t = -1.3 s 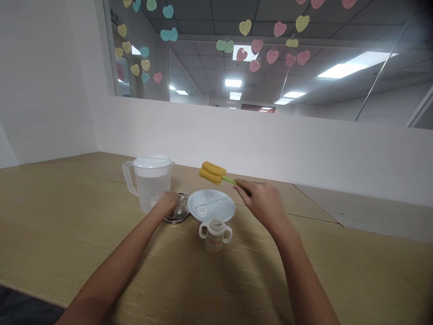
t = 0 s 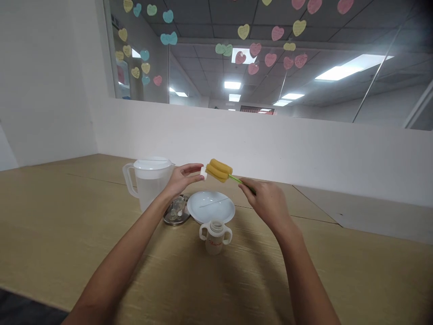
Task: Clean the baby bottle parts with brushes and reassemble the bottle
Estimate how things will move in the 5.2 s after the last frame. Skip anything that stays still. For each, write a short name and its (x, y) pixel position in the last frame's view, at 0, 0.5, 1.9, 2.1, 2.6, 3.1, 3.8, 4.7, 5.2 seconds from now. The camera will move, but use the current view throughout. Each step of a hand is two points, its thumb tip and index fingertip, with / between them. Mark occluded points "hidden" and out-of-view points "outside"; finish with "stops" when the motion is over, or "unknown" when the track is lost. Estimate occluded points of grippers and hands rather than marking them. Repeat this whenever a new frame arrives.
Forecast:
yellow sponge brush with green handle: (229, 175) (221, 182) (218, 189) (217, 187) (219, 181) (222, 185) (226, 186) hidden hidden
white bottle collar ring: (204, 172) (204, 175) (206, 180) (205, 181) (208, 173) (211, 177) (210, 176) (159, 191) (156, 194)
left hand: (204, 178)/(203, 166) (202, 172)/(206, 170) (207, 189)/(210, 164) (210, 180)/(211, 171) (211, 177)/(211, 168) (212, 190)/(209, 158) (208, 185)/(206, 158) (198, 194)/(201, 165) (197, 193)/(201, 162)
right hand: (242, 185)/(240, 185) (235, 191)/(232, 188) (231, 194)/(226, 193) (230, 192)/(227, 190) (231, 189)/(229, 189) (231, 192)/(230, 205) (239, 193)/(234, 201) unknown

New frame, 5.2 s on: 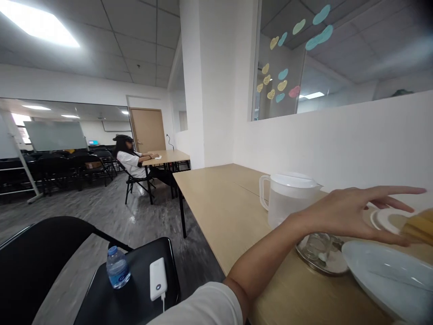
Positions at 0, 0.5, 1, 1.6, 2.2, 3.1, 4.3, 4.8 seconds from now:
white bottle collar ring: (392, 221) (416, 225) (396, 222) (312, 232) (313, 239) hidden hidden hidden
left hand: (417, 241)/outside (431, 247)/outside (401, 237)/(417, 199) (319, 242)/(319, 230) (317, 247)/(322, 236) (314, 249)/(322, 241) (347, 244)/(339, 237) unknown

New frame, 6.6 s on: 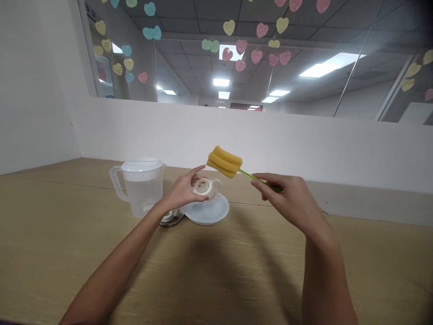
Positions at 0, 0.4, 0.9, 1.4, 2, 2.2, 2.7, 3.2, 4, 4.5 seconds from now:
yellow sponge brush with green handle: (238, 169) (219, 185) (217, 192) (209, 188) (206, 181) (205, 179) (203, 180) (204, 181) (207, 185) (207, 184)
baby bottle with two handles: (205, 188) (198, 179) (200, 182) (201, 182) (198, 179) (197, 178) (197, 180) (198, 179) (202, 183) (201, 183)
left hand: (208, 199)/(207, 170) (200, 188)/(202, 164) (201, 190)/(214, 179) (201, 190)/(211, 174) (197, 185)/(206, 168) (195, 183)/(204, 167) (197, 186)/(204, 168) (199, 186)/(204, 169) (205, 189)/(210, 173) (205, 190)/(209, 176)
right hand: (254, 183)/(248, 183) (235, 192)/(236, 203) (227, 196)/(229, 204) (217, 193)/(224, 204) (223, 182)/(224, 196) (222, 185)/(223, 191) (216, 183)/(218, 187) (219, 189)/(213, 188) (211, 191)/(204, 193) (209, 185)/(207, 194)

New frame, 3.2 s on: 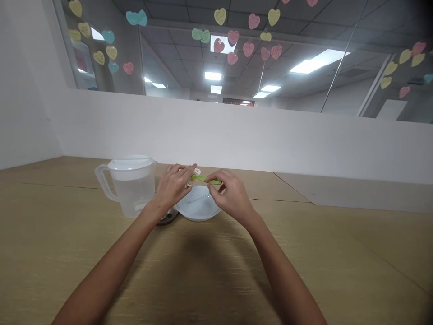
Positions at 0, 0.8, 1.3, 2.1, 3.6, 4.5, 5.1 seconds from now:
yellow sponge brush with green handle: (197, 178) (203, 181) (204, 179) (252, 180) (236, 193) (227, 203) (227, 209)
baby bottle with two handles: (190, 176) (195, 181) (193, 181) (190, 184) (211, 222) (206, 235) (205, 236)
left hand: (191, 184)/(197, 166) (197, 187)/(203, 169) (198, 187)/(202, 173) (190, 188)/(204, 184) (212, 234)/(226, 206) (206, 245)/(216, 228) (184, 193)/(187, 181)
right hand: (212, 186)/(206, 185) (204, 188)/(197, 190) (202, 182)/(200, 192) (287, 149)/(271, 172) (240, 202)/(235, 200) (232, 218)/(231, 217) (219, 189)/(218, 186)

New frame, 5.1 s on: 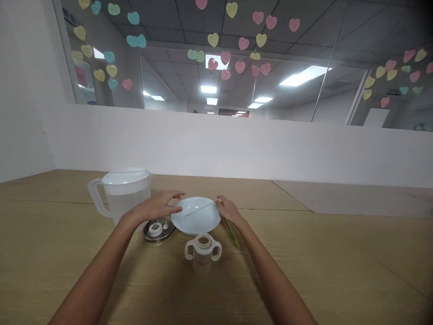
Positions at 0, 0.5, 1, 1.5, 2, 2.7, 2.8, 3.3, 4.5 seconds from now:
thin wire straw brush: (199, 209) (199, 209) (200, 210) (215, 207) (217, 203) (221, 195) (224, 193) hidden (216, 196)
clear nipple with weighted straw: (165, 222) hidden hidden hidden hidden (167, 211) (170, 205) (193, 200) (197, 202)
left hand: (181, 207)/(184, 194) (171, 209)/(172, 213) (171, 212)/(173, 212) (169, 215)/(170, 214) (170, 214)/(170, 215) (163, 210)/(166, 209) (165, 206)/(169, 204) (201, 203)/(202, 194) (204, 210)/(200, 180)
right hand: (217, 201)/(216, 198) (210, 205)/(210, 202) (213, 200)/(214, 197) (220, 191)/(218, 189) (222, 188)/(218, 187) (227, 181)/(224, 180) (230, 179)/(228, 178) (238, 174)/(241, 166) (227, 177)/(229, 172)

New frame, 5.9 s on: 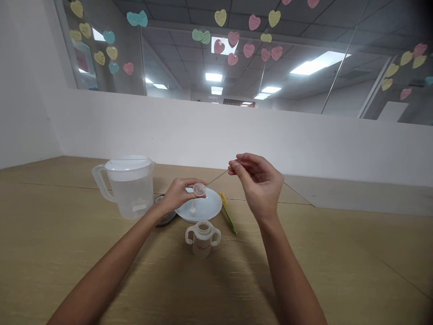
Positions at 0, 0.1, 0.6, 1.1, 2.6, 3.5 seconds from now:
thin wire straw brush: (219, 176) (219, 176) (218, 176) (211, 180) (209, 180) (222, 182)
clear nipple with weighted straw: (199, 190) (199, 190) (200, 191) (201, 192) (206, 181) (210, 187)
left hand: (206, 194)/(207, 186) (206, 195)/(206, 188) (206, 194)/(206, 189) (207, 196)/(208, 190) (205, 187)/(204, 195) (209, 188)/(203, 203)
right hand: (235, 165)/(238, 159) (234, 166)/(238, 159) (234, 167)/(235, 160) (222, 172)/(222, 165) (212, 173)/(217, 173) (231, 164)/(227, 171)

